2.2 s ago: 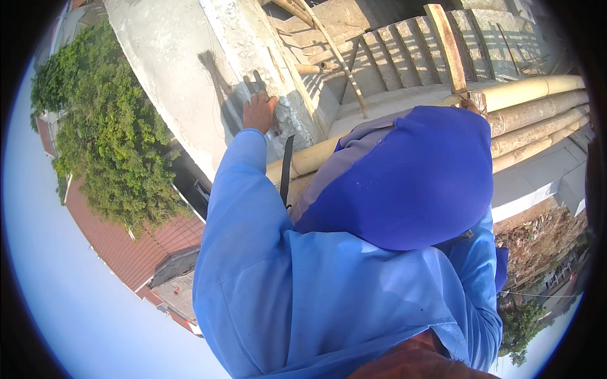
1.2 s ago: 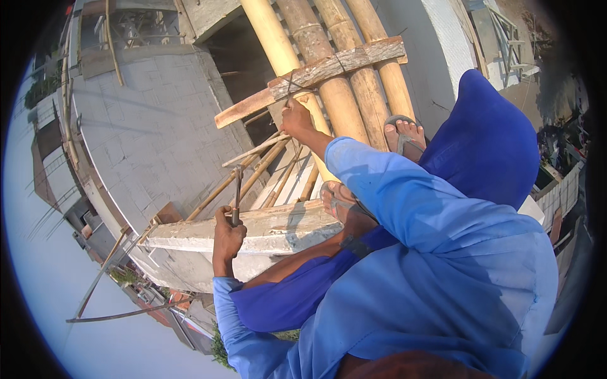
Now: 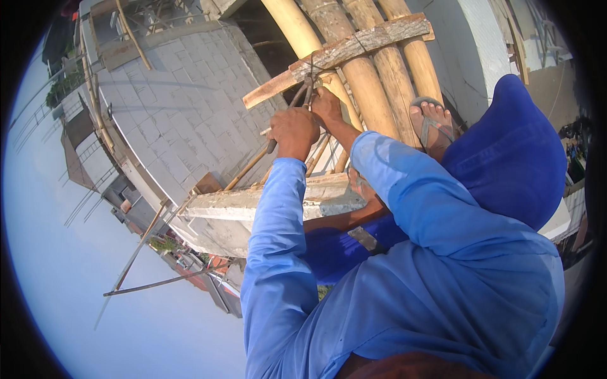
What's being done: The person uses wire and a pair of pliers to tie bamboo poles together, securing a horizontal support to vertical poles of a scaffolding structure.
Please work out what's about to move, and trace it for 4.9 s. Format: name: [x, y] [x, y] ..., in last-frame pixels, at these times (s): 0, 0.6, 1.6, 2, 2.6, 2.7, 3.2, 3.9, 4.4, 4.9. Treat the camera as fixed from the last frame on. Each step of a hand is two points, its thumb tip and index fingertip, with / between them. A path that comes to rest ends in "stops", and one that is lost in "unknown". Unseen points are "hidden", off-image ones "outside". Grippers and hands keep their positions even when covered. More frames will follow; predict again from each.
dark metal pliers: [302, 99] [297, 114] [305, 112] [280, 108] [301, 114] [311, 117] [294, 93] [276, 101] [282, 92] [283, 93]
left hand: [306, 117]/[295, 118] [298, 123]/[289, 127] [305, 136]/[305, 137] [269, 126]/[264, 122] [299, 138]/[300, 140] [314, 131]/[324, 138] [284, 125]/[258, 99] [259, 111]/[260, 109] [255, 108]/[258, 104] [261, 103]/[261, 102]
right hand: [312, 94]/[315, 95] [299, 84]/[292, 89] [298, 92]/[293, 98] [283, 93]/[282, 95] [296, 87]/[290, 98] [302, 89]/[295, 99] [284, 87]/[279, 87] [290, 88]/[290, 91] [306, 95]/[304, 93] [313, 83]/[313, 81]

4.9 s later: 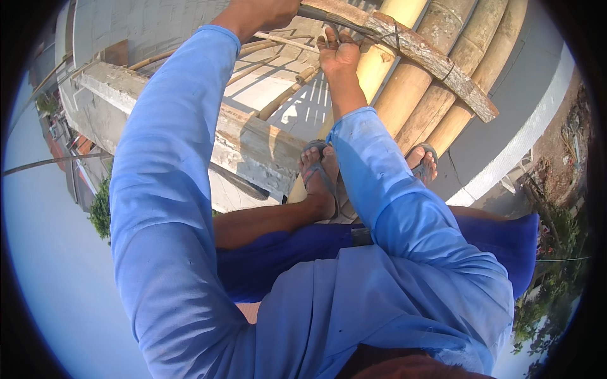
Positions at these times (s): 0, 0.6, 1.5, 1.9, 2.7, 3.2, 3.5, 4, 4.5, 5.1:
dark metal pliers: [324, 18] [316, 19] [322, 34] [318, 28] [338, 73] [315, 50] [316, 44] [312, 41] [304, 41] [327, 65]
left hand: [289, 4]/[288, 3] [282, 6]/[288, 4] [293, 56]/[282, 34] [274, 31]/[271, 26] [322, 113]/[324, 110] [290, 71]/[283, 58] [283, 62]/[279, 51] [277, 50]/[277, 38] [274, 55]/[274, 42] [300, 87]/[298, 83]
right hand: [346, 35]/[346, 33] [338, 36]/[336, 28] [327, 24]/[326, 22] [329, 24]/[309, 20] [348, 45]/[339, 45] [327, 34]/[325, 34] [323, 35]/[323, 34] [326, 29]/[324, 30] [325, 25]/[317, 28] [346, 41]/[344, 44]

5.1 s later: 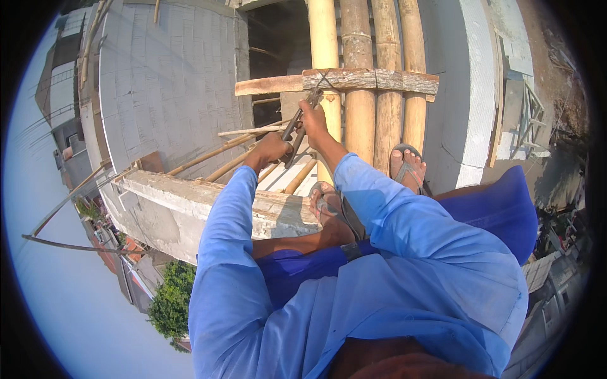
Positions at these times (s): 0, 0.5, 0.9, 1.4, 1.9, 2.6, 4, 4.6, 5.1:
dark metal pliers: [301, 125] [372, 100] [389, 94] [277, 86] [216, 245] [289, 237] [289, 237] [289, 237] hidden
folded bundle of tie wire: hidden hidden hidden hidden hidden [273, 245] [292, 242] [248, 252] [254, 114]
left hand: [289, 148]/[288, 146] [314, 97]/[310, 98] [316, 93]/[315, 93] [290, 131]/[281, 113] [235, 242]/[229, 239] [288, 246]/[281, 251] [320, 251]/[319, 254] [247, 263]/[247, 258] [252, 149]/[251, 148]
right hand: [303, 102]/[308, 105] [368, 66]/[367, 74] [401, 52]/[392, 62] [265, 64]/[261, 76] [332, 60]/[332, 44] [331, 122]/[330, 105] [369, 164]/[372, 153] [265, 118]/[267, 107] [231, 131]/[237, 133]

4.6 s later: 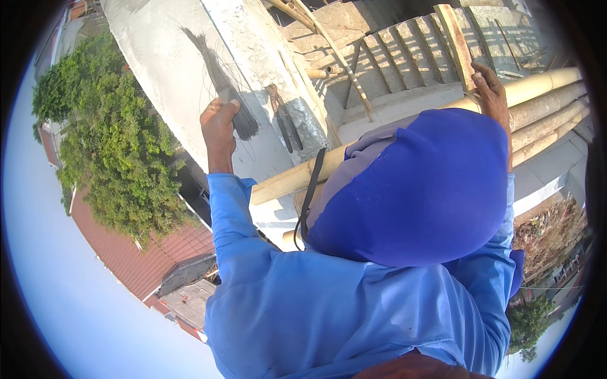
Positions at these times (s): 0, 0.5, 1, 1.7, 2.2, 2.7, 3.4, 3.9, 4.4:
folded bundle of tie wire: [223, 85] [467, 47] [495, 73] [504, 79] [501, 75] [491, 76] [490, 69] [477, 71] [471, 69]
thin strands of tie wire: hidden hidden hidden [428, 48] [473, 37] [461, 79] [468, 20] [467, 60] [463, 60]
left hand: [234, 102]/[237, 96] [458, 69]/[444, 57] [463, 75]/[463, 71] [390, 56]/[364, 67] [476, 76]/[471, 64] [448, 86]/[438, 81] [454, 44]/[438, 48] [455, 92]/[448, 87] [449, 77]/[439, 75]
right hand: [476, 72]/[472, 64] [472, 42]/[452, 37] [499, 65]/[492, 57] [508, 78]/[506, 68] [497, 64]/[497, 65] [492, 66]/[486, 62] [493, 68]/[488, 60] [477, 70]/[472, 60] [471, 70]/[469, 59]

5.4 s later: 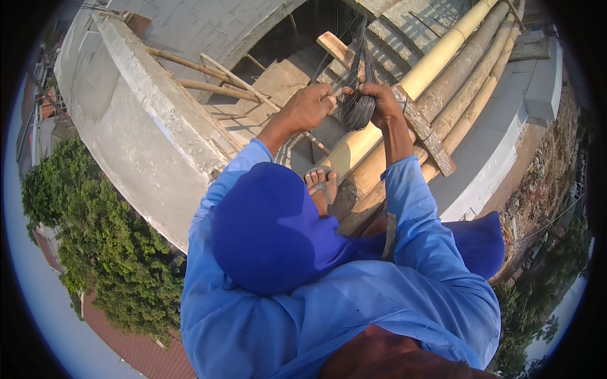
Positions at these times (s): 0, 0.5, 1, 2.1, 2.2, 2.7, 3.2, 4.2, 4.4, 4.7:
folded bundle of tie wire: [360, 83] [383, 69] [276, 58] [213, 223] [213, 223] hidden hidden hidden hidden hidden
thin strands of tie wire: [327, 71] [245, 107] [99, 272] [178, 22] outside [410, 36] [409, 34] [435, 59] [427, 58] outside
left hand: [333, 100]/[329, 106] [201, 122]/[202, 139] [85, 297]/[92, 294] [192, 65]/[187, 54] [250, 31]/[248, 19] [393, 46]/[374, 40] [367, 44]/[341, 48] [349, 65]/[332, 70] [336, 57]/[326, 49] outside
right hand: [363, 89]/[357, 80] [382, 69]/[381, 64] [286, 91]/[283, 81] [171, 30]/[177, 68] outside/[237, 19] [463, 14]/[463, 25] [465, 26]/[464, 36] [503, 64]/[502, 65] [506, 51]/[500, 51] [415, 17]/[394, 22]

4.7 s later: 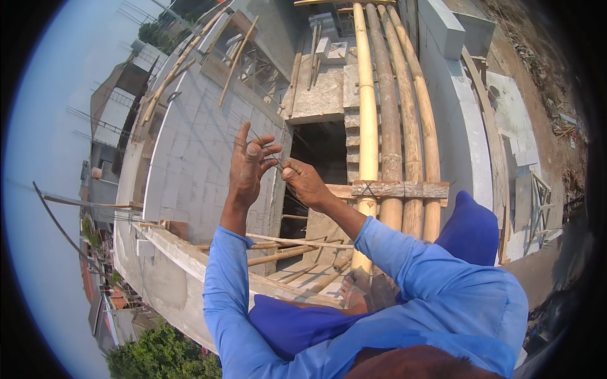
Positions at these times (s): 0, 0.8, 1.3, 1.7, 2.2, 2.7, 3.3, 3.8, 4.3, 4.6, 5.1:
thin strands of tie wire: [272, 157] [255, 174] [260, 174] [256, 174] [256, 176] [268, 177] [276, 171] [275, 170] [267, 179] stops
left hand: [254, 140]/[257, 126] [200, 140]/[215, 134] [227, 142]/[246, 137] [210, 143]/[225, 132] [228, 141]/[227, 135] [259, 153]/[255, 146] [270, 158]/[263, 145] [252, 161]/[267, 143] [256, 161]/[253, 147] [264, 178]/[265, 169] [258, 168]/[260, 169]
right hand: [285, 167]/[283, 178] [275, 185]/[278, 193] [274, 179]/[274, 188] [274, 181]/[276, 187] [275, 188]/[277, 192] [276, 176]/[278, 186] [280, 173]/[281, 180] [283, 168]/[279, 173] [278, 177]/[279, 181] stops

